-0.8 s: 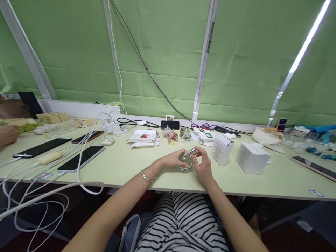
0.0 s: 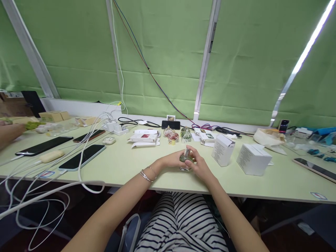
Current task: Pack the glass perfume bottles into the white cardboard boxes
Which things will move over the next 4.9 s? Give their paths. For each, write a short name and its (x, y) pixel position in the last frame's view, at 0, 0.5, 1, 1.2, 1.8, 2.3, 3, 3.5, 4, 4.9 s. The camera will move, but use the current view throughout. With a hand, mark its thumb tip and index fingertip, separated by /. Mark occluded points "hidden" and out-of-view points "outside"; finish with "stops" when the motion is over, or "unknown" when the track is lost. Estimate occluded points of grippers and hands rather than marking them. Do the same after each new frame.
green glass perfume bottle: (185, 161) (185, 161) (187, 161) (187, 163) (186, 155) (186, 151) (188, 156) (189, 158) (191, 154) hidden
white cardboard box with printed text: (223, 150) (223, 150) (223, 150) (224, 150) (202, 163) (195, 163) (204, 158) (202, 160) (196, 158) (193, 157)
left hand: (189, 168)/(193, 158) (190, 168)/(193, 158) (189, 169)/(191, 159) (189, 170)/(189, 165) (190, 164)/(193, 157) (189, 159)/(190, 148) (190, 162)/(192, 153) (190, 163)/(192, 154) (189, 159)/(192, 148) (188, 160)/(192, 154)
right hand: (188, 161)/(186, 147) (188, 161)/(184, 148) (225, 156)/(235, 148) (221, 157)/(228, 153) (213, 166)/(205, 158) (207, 167)/(200, 158) (212, 163)/(208, 154) (211, 164)/(206, 154) (202, 164)/(200, 157) (198, 166)/(195, 157)

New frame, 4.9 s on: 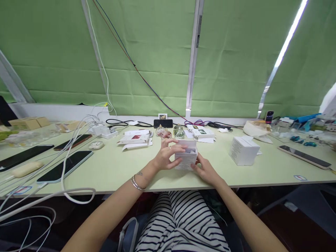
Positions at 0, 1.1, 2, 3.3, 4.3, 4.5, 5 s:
left hand: (181, 158)/(184, 153) (180, 151)/(183, 148) unknown
right hand: (191, 164)/(188, 155) (191, 163)/(188, 155) (192, 163)/(193, 148) (194, 164)/(196, 151) (194, 164)/(195, 153) (194, 164)/(195, 153) (194, 164)/(195, 150)

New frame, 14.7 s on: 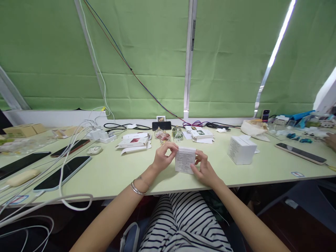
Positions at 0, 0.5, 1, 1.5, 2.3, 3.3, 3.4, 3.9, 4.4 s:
white cardboard box with printed text: (185, 160) (185, 160) (185, 160) (185, 160) (186, 160) (229, 150) stops
left hand: (176, 151)/(177, 150) (177, 151)/(177, 151) (176, 151)/(177, 151) (176, 150)/(177, 151) (178, 153)/(179, 153) (178, 155)/(180, 151) (178, 157)/(181, 154) (173, 157)/(175, 155) (141, 145)/(140, 141)
right hand: (193, 165)/(195, 154) (193, 165)/(195, 152) (193, 165)/(194, 152) (193, 165)/(194, 151) (193, 154)/(191, 153) (227, 149)/(230, 143) (227, 149)/(230, 142) (207, 142)/(206, 136) (193, 145)/(191, 142)

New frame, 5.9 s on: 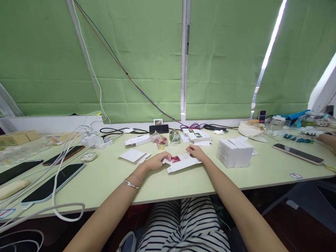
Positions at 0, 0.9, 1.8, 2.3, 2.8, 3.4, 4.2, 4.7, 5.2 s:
white carton with red picture: (181, 162) (181, 160) (181, 157) (179, 163) (177, 158) (175, 158) stops
left hand: (161, 163)/(170, 162) (168, 161)/(170, 159) (168, 159)/(169, 158) (165, 155)/(168, 151) (170, 168)/(173, 153) stops
right hand: (188, 150)/(187, 151) (189, 150)/(188, 151) (194, 149)/(193, 149) (193, 147)/(192, 149) (188, 154)/(187, 152) (188, 165)/(182, 150) stops

